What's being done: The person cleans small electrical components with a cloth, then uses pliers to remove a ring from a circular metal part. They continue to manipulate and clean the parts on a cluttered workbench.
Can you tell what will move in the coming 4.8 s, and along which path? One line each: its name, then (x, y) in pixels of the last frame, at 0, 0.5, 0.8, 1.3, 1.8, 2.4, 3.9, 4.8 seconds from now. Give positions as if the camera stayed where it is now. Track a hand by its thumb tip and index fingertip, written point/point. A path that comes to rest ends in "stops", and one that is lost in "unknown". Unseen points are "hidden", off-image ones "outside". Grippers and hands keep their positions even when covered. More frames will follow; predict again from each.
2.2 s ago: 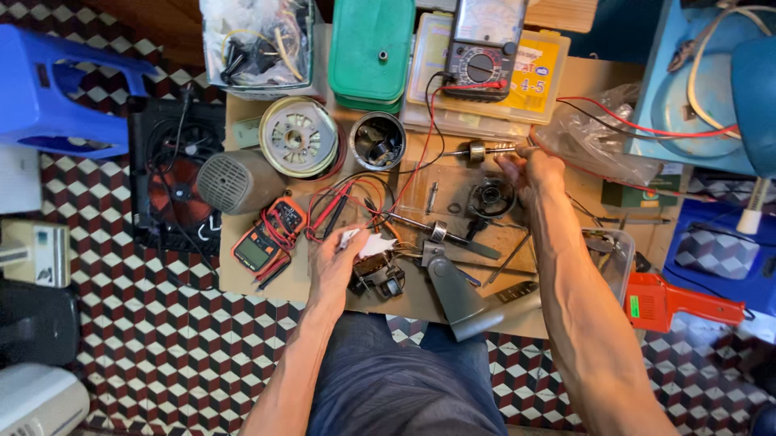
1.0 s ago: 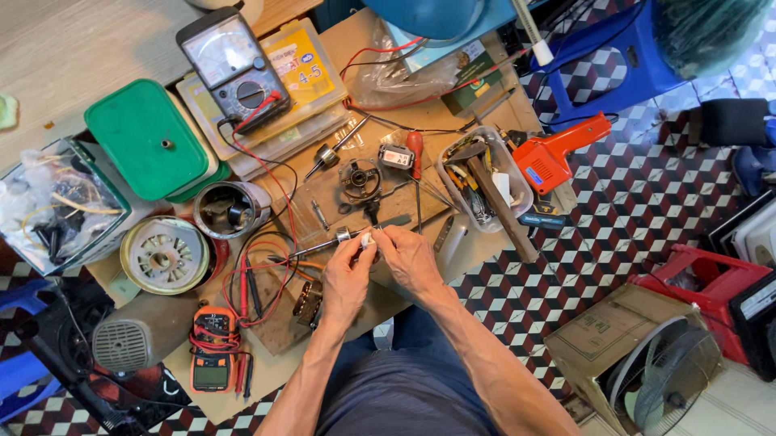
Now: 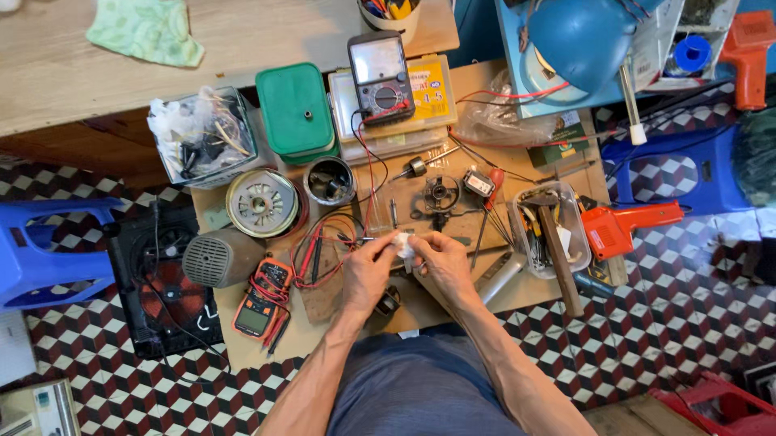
white cleaning tissue: (404, 246) (296, 209) (317, 221) (338, 206) stops
orange-red soldering gun with label: (618, 226) (618, 226) (618, 226) (618, 226) (633, 209) outside hidden hidden
wooden-handled hammer: (554, 248) (554, 248) (554, 248) (554, 248) (554, 248) (554, 248) (594, 209) (525, 279)
yellow-handled long-nose pliers: (532, 228) (532, 228) (532, 228) (532, 228) (532, 228) (532, 228) (532, 228) (547, 197)
left hand: (395, 242)/(393, 229) (296, 214)/(291, 220) (307, 222)/(290, 213) (518, 276)/(507, 259) (550, 296)/(532, 279) (551, 244)/(534, 233) (611, 245)/(589, 241) (552, 311)/(529, 313)
right hand: (415, 238)/(415, 242) (527, 266)/(543, 254) (554, 261)/(572, 247) (625, 243)/(636, 233) (639, 187)/(628, 191) outside unknown

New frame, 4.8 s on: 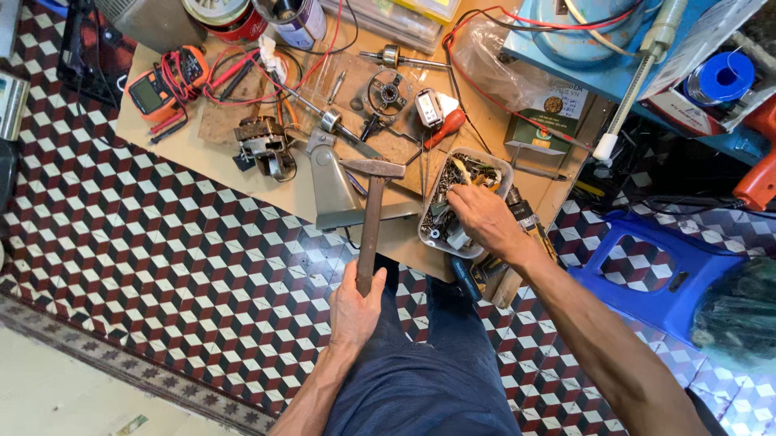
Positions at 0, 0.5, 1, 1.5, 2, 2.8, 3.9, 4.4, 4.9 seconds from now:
wooden-handled hammer: (371, 220) (453, 222) (449, 209) (480, 222) stops
yellow-handled long-nose pliers: (462, 176) (560, 277) (514, 286) (446, 224) (351, 167) (364, 148) (439, 82) (442, 82) (454, 13)
left hand: (382, 271)/(368, 263) (434, 263)/(426, 246) (440, 264)/(423, 239) (381, 236)/(379, 218) (324, 185)/(335, 178) (345, 8)/(357, 9) outside outside outside
right hand: (460, 208)/(453, 196) (602, 261)/(592, 255) (523, 279)/(522, 266) (425, 238)/(416, 231) (337, 176)/(331, 178) (354, 148)/(345, 151) (429, 80)/(417, 91) (433, 80)/(419, 89) (443, 11)/(429, 25)

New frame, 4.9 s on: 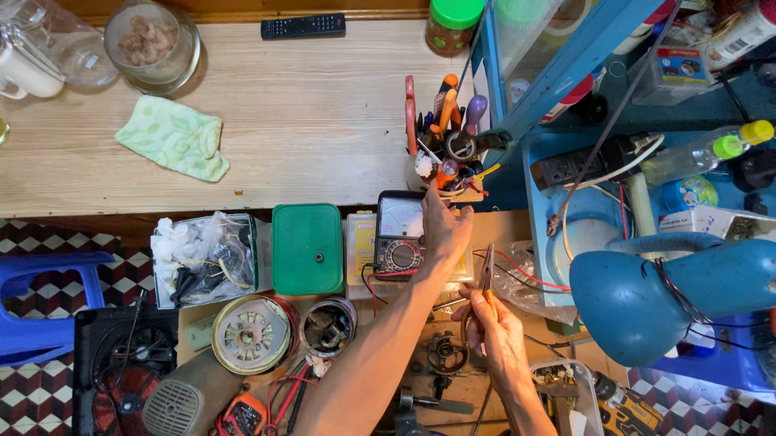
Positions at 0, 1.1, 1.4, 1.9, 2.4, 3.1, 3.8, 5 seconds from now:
yellow-handled long-nose pliers: (484, 288) (457, 217) (466, 209) (491, 204) (515, 173) (481, 278) (511, 368) (578, 417)
cream cup full of tools: (444, 167) (447, 151) (448, 156) (446, 166) (449, 162) (462, 157) (462, 158) hidden
left hand: (470, 209)/(433, 179) (404, 142)/(411, 128) (409, 147)/(418, 125) (406, 157)/(404, 125) (413, 171)/(421, 141) (426, 159)/(424, 151) (421, 145)/(418, 133) outside
right hand: (479, 297)/(462, 298) (455, 216)/(443, 229) (463, 209)/(456, 227) (486, 189)/(478, 204) (499, 170)/(499, 174) (472, 289)/(461, 301) (505, 369)/(491, 377) outside

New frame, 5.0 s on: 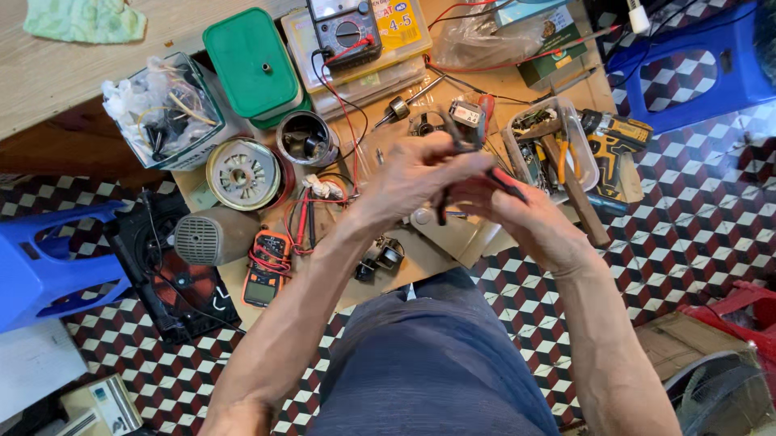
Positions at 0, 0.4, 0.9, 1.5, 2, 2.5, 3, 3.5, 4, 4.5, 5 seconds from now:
red-and-black-handled pliers: (475, 170) (505, 231) (513, 179) (481, 165) (509, 155) stops
small round metal bushing: hidden hidden hidden hidden (427, 140) (463, 110) (509, 50) (527, 35) (529, 30) (534, 32) (463, 104)
left hand: (474, 159)/(475, 164) (494, 200)/(499, 192) (390, 161)/(383, 152) (397, 157)/(397, 153) (418, 144)/(420, 147) (446, 112)/(455, 115) (507, 62)/(506, 64) (516, 39)/(515, 44) (502, 20)/(519, 35) (508, 29)/(517, 45) (388, 146)/(393, 150)
right hand: (506, 196)/(478, 171) (512, 242)/(501, 237) (506, 203)/(507, 205) (485, 183)/(504, 164) (445, 141)/(436, 142) (474, 114)/(466, 116) (521, 54)/(516, 56) (544, 31)/(533, 32) (544, 31)/(534, 32) (547, 38)/(539, 38) (475, 94)/(471, 97)

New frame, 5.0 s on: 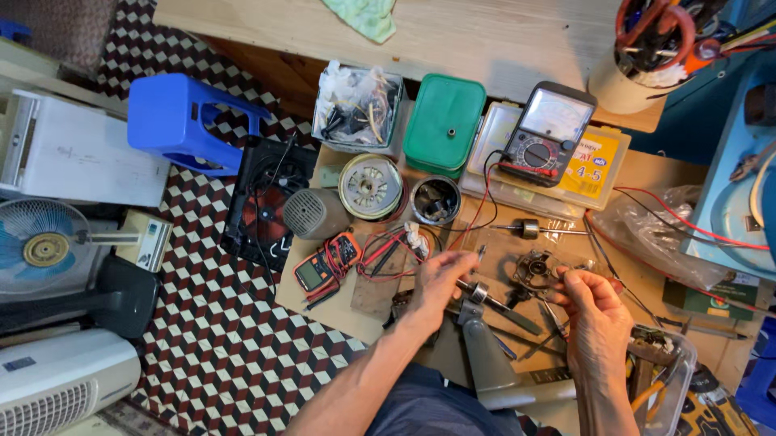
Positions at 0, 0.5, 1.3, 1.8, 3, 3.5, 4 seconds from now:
white cleaning tissue: (416, 239) (417, 224) (505, 261) (535, 252) (581, 281) (589, 283) (614, 259)
small round metal bushing: (559, 275) (513, 273) (529, 280) (602, 297) (615, 276) (627, 280) (639, 272)
left hand: (470, 257)/(472, 259) (412, 229)/(401, 228) (464, 272)/(463, 271) (521, 234)/(524, 226) (594, 259)/(598, 253) (604, 249)/(612, 253) (620, 265)/(626, 259)
right hand: (576, 277)/(571, 275) (526, 276)/(521, 275) (540, 289)/(537, 283) (617, 310)/(609, 303) (627, 282)/(621, 279) (641, 288)/(636, 284) (656, 286)/(651, 278)

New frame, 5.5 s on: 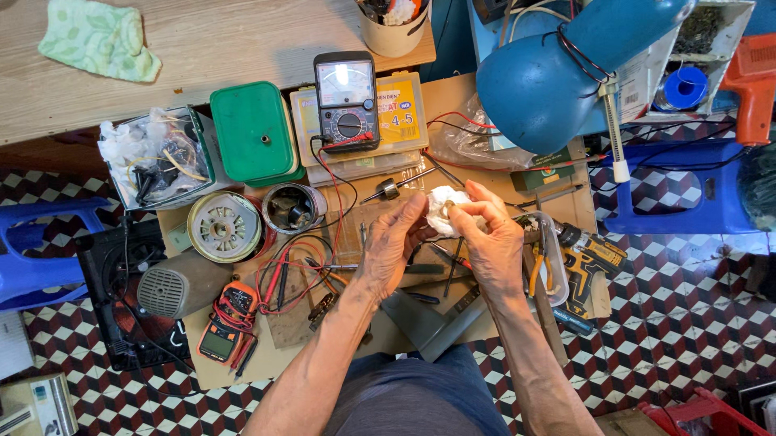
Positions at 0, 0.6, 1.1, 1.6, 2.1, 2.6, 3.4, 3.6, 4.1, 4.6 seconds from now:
white cleaning tissue: (445, 210) (445, 221) (443, 222) (440, 225) (443, 231) (445, 229) (477, 199) (478, 197) (488, 178) (488, 182)
small round metal bushing: (450, 210) (443, 216) (438, 221) (431, 219) hidden hidden (468, 212) (469, 204) (473, 185) (469, 197)
left hand: (417, 202)/(435, 199) (426, 214)/(435, 209) (423, 212)/(438, 209) (424, 212)/(436, 207) (437, 221)/(440, 218) (431, 214)/(440, 218) (457, 192)/(477, 190) (460, 189)/(478, 189) (455, 189)/(475, 184) (456, 184)/(473, 184)
right hand: (454, 213)/(453, 211) (469, 219)/(464, 204) (450, 227)/(451, 210) (444, 235)/(452, 221) (448, 229)/(449, 217) (452, 231)/(451, 220) (509, 206)/(513, 191) (504, 207)/(509, 192) (477, 194)/(478, 185) (479, 201)/(479, 194)

